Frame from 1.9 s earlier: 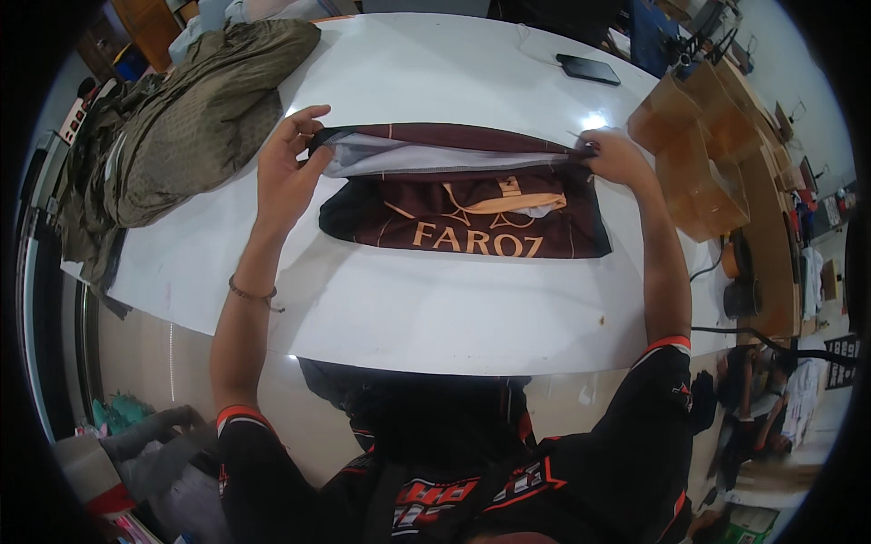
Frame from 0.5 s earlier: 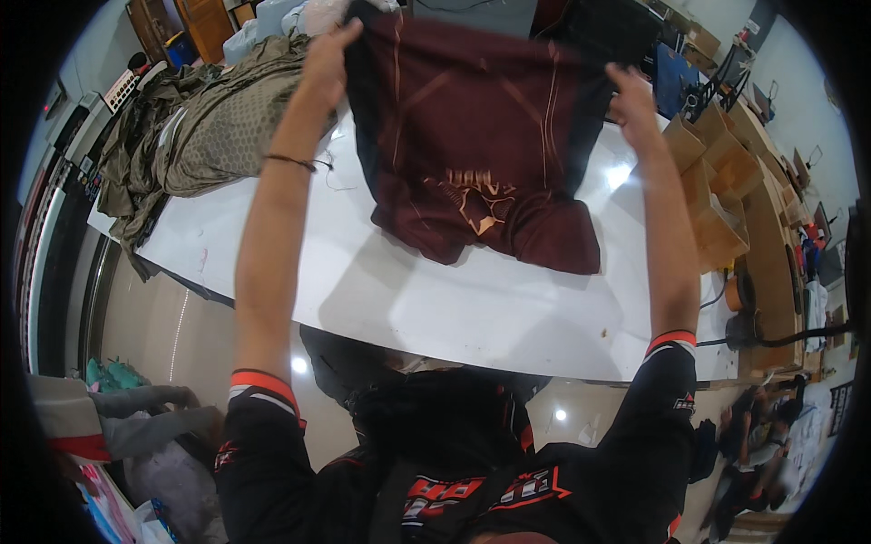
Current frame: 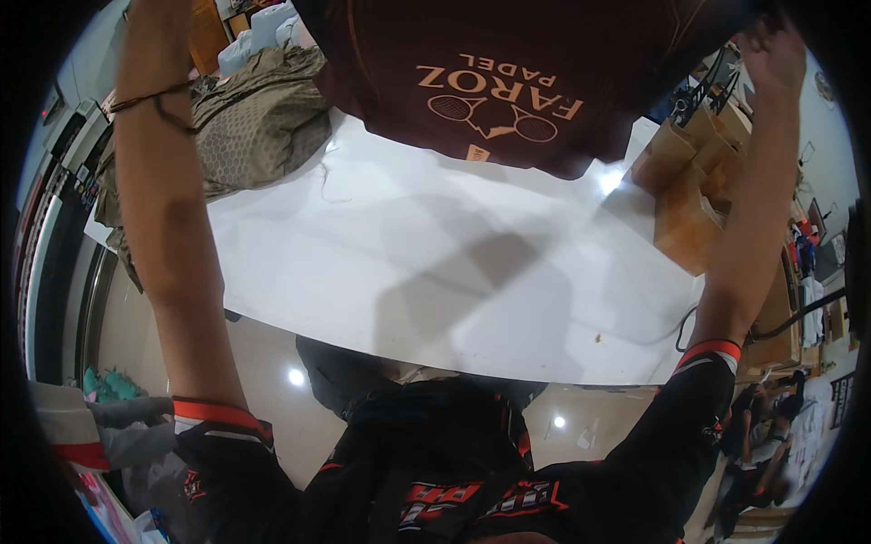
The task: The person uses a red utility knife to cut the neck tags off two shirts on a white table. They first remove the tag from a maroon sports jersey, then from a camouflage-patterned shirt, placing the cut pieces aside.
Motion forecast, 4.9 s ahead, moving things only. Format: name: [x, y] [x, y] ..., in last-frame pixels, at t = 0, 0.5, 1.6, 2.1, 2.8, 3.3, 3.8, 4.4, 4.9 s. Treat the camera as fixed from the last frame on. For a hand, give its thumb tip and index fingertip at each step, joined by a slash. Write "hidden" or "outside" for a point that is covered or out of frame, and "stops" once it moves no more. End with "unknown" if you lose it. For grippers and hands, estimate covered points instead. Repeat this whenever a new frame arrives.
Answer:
maroon sports jersey: [486, 157] [505, 172] [470, 209] [471, 211] stops

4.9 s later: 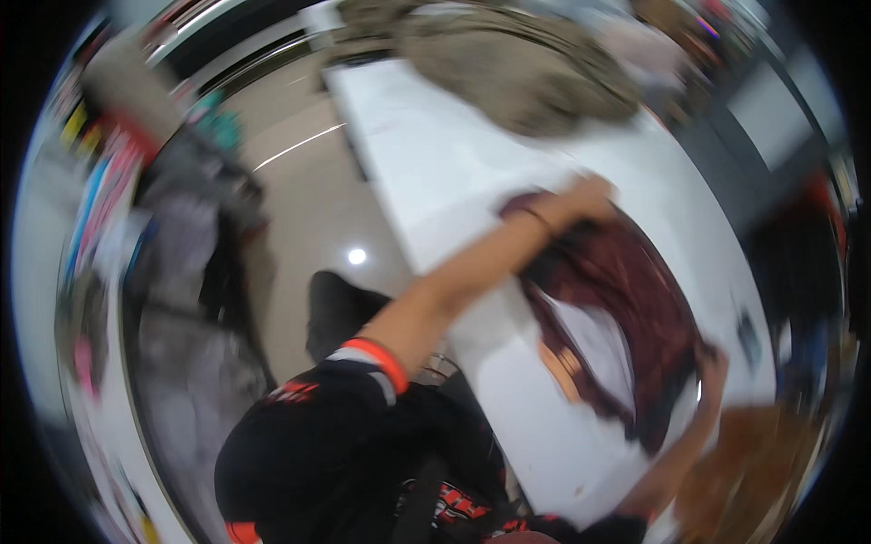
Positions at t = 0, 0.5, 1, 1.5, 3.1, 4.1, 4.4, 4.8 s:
maroon sports jersey: [615, 313] [487, 311] [251, 221] [259, 296] [79, 289] hidden hidden hidden
stack of olive camouflage shirts: [524, 71] [524, 71] [524, 71] [524, 71] [524, 71] [524, 71] [524, 71] [544, 70]
left hand: [612, 214]/[606, 202] [509, 213]/[513, 202] [192, 186]/[192, 174] [164, 290]/[162, 280] [185, 283]/[185, 283] [527, 198]/[537, 168] [541, 179]/[515, 161] [563, 102]/[565, 73]
right hand: [699, 349]/[700, 346] [740, 323]/[745, 317] [544, 104]/[545, 103] [391, 211]/[381, 206] [412, 287]/[407, 272] [523, 225]/[526, 228] [509, 236]/[514, 243] [504, 232]/[509, 243]

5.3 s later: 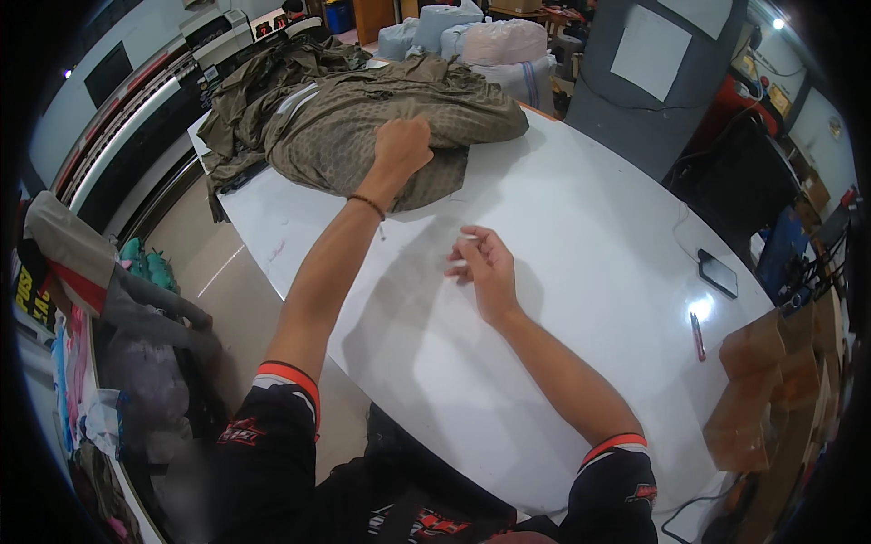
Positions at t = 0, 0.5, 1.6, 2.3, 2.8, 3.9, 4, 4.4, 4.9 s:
stack of olive camouflage shirts: [392, 129] [415, 170] [398, 173] [387, 172] [391, 168] [555, 71] [565, 50] [501, 212] [528, 218]
left hand: [420, 146]/[415, 134] [328, 226]/[354, 190] [352, 248]/[360, 208] [351, 241]/[359, 210] [361, 241]/[363, 212] [430, 111]/[396, 78] [383, 35]/[336, 3] [305, 205]/[273, 134] [389, 288]/[413, 198]
right hand: [461, 243]/[460, 231] [532, 205]/[544, 214] [471, 192]/[498, 195] [482, 177]/[493, 183] [496, 176]/[488, 174] unknown

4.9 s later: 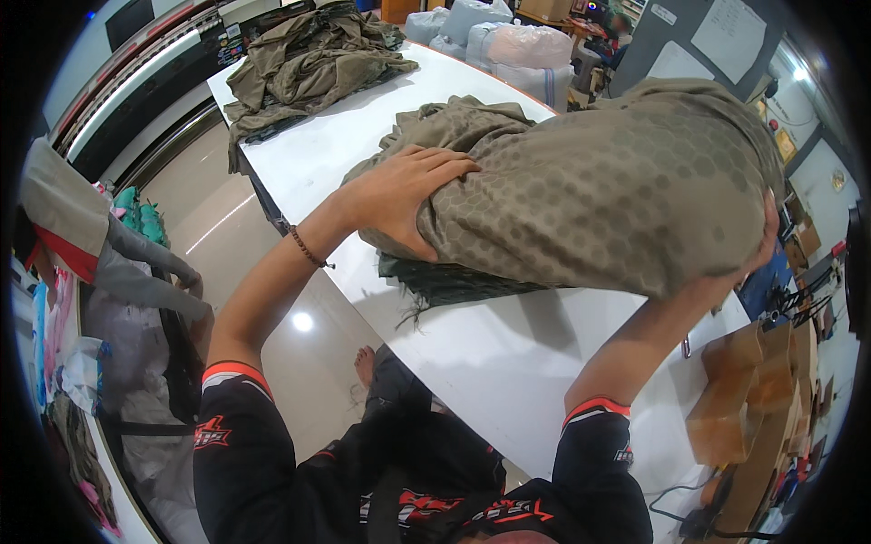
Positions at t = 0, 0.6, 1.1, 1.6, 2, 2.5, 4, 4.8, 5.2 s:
stack of olive camouflage shirts: [578, 197] [603, 235] [534, 53] [451, 187] [462, 185] [468, 185] [465, 183] [463, 264] [483, 198]
left hand: [435, 246]/[473, 167] [450, 264]/[455, 195] outside [364, 247]/[365, 210] [337, 145]/[318, 122] [329, 260]/[342, 208] [349, 204]/[358, 178] [250, 222]/[240, 167] [292, 58]/[292, 11]
right hand: [758, 208]/[763, 182] [784, 273]/[786, 240] [779, 92]/[763, 52] [607, 223]/[597, 220] [604, 231]/[592, 230] [608, 242]/[635, 223] [586, 252]/[580, 215] [698, 280]/[691, 260] [722, 225]/[730, 198]

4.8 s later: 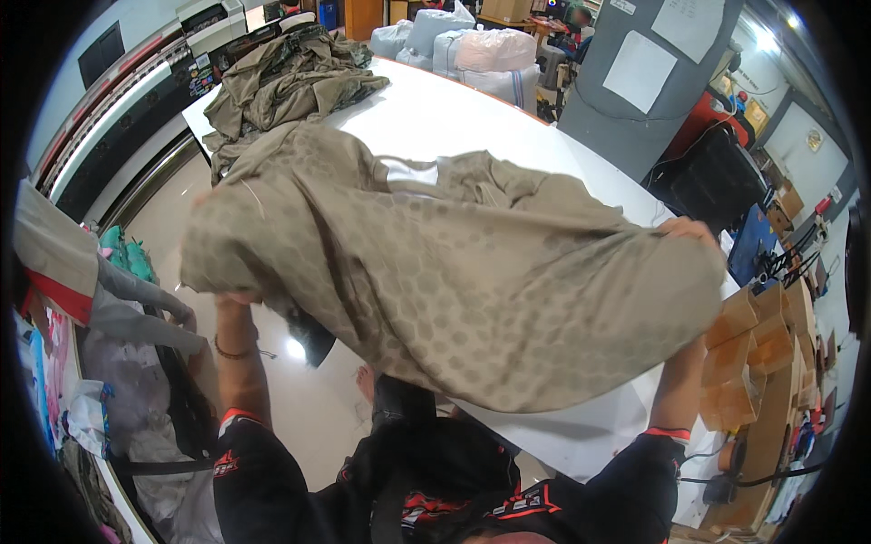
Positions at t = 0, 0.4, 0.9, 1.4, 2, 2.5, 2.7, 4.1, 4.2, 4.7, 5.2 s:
stack of olive camouflage shirts: [456, 265] [467, 199] [455, 217] [462, 217] [454, 219] [456, 218] [443, 218] [456, 225] [439, 218] [426, 215] [430, 208]
left hand: [245, 248]/[230, 195] [271, 83]/[266, 37] [336, 204]/[352, 162] [364, 272]/[368, 218] [317, 134]/[310, 139] [346, 156]/[339, 150] [334, 170]/[315, 164] [416, 282]/[403, 235] [452, 296]/[432, 248] [459, 352]/[478, 292] [345, 335]/[361, 258]
right hand: [682, 254]/[673, 235] [699, 198]/[704, 171] [584, 217]/[576, 199] [547, 309]/[542, 247] [525, 336]/[538, 269] [506, 335]/[532, 269] [523, 299]/[540, 247] [554, 201]/[551, 175] [541, 188]/[531, 164] [496, 136]/[491, 116] [497, 296]/[514, 232]

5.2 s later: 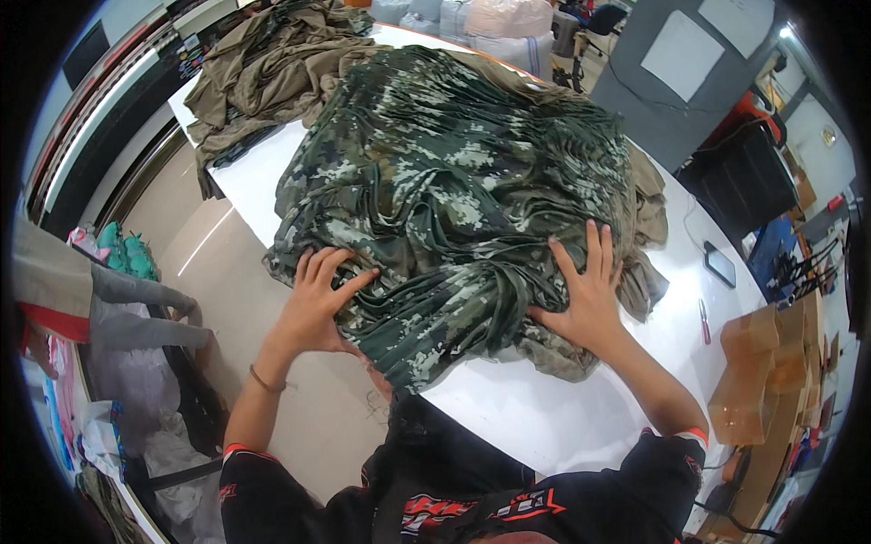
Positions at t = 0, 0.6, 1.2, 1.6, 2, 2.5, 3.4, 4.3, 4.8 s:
stack of olive camouflage shirts: [456, 211] [463, 204] [471, 203] [471, 210] [459, 201] [463, 189] [469, 212] [484, 248] [466, 210]
left hand: [362, 357]/[376, 273] [420, 321]/[435, 232] [337, 324]/[361, 306] [315, 156]/[335, 120] [380, 72]/[344, 68] [368, 61]/[365, 49] [390, 156]/[391, 114] [306, 285]/[306, 228] [313, 174]/[298, 178]
right hand: [530, 313]/[553, 242] [570, 217]/[569, 165] [638, 305]/[623, 296] [621, 145]/[621, 140] [568, 88]/[590, 93] [588, 98]/[588, 72] [584, 268]/[588, 206] [629, 299]/[636, 273] [626, 198]/[610, 189]

